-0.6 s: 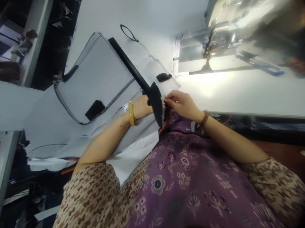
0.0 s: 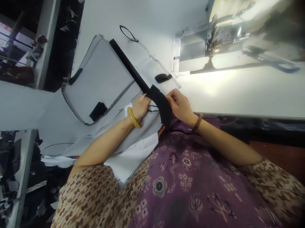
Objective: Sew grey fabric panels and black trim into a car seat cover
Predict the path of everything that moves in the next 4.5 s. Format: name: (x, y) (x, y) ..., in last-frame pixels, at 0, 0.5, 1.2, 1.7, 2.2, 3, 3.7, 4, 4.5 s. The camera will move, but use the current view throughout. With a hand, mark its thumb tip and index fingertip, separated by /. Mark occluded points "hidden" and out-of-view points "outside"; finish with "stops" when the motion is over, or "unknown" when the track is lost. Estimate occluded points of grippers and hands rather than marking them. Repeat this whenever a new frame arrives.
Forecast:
left hand: (155, 95)/(155, 102) (162, 103)/(152, 105) (159, 96)/(155, 102) (161, 101)/(157, 102) (165, 101)/(157, 104) stops
right hand: (166, 96)/(170, 100) (165, 96)/(168, 100) (168, 104)/(171, 107) (168, 101)/(168, 103) (173, 104)/(173, 105) (173, 103)/(173, 105) (174, 104)/(171, 104) (174, 107)/(173, 103) (176, 107)/(178, 105)

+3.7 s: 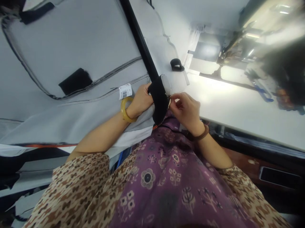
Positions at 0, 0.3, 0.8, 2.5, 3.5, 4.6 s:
grey fabric seat cover with black trim: (82, 95) (82, 96) (82, 95) (85, 95) (87, 80) (112, 81)
right hand: (174, 101)/(170, 100) (173, 104)/(173, 100) (177, 104)/(179, 103) (180, 84)/(176, 85) (179, 90)/(176, 78) (180, 85)/(177, 85)

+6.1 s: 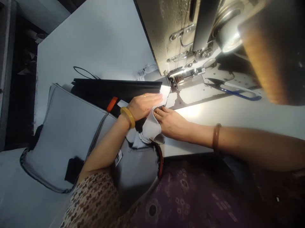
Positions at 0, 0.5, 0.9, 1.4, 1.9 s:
grey fabric seat cover with black trim: (88, 158) (86, 160) (94, 164) (107, 176) (104, 175)
left hand: (156, 105)/(163, 102) (156, 103)/(164, 101) (160, 100)/(169, 98) (169, 97)/(176, 93) (172, 94)/(176, 91)
right hand: (155, 122)/(155, 120) (154, 122)/(153, 119) (165, 118)/(164, 118) (176, 114)/(174, 114) (177, 113)/(175, 113)

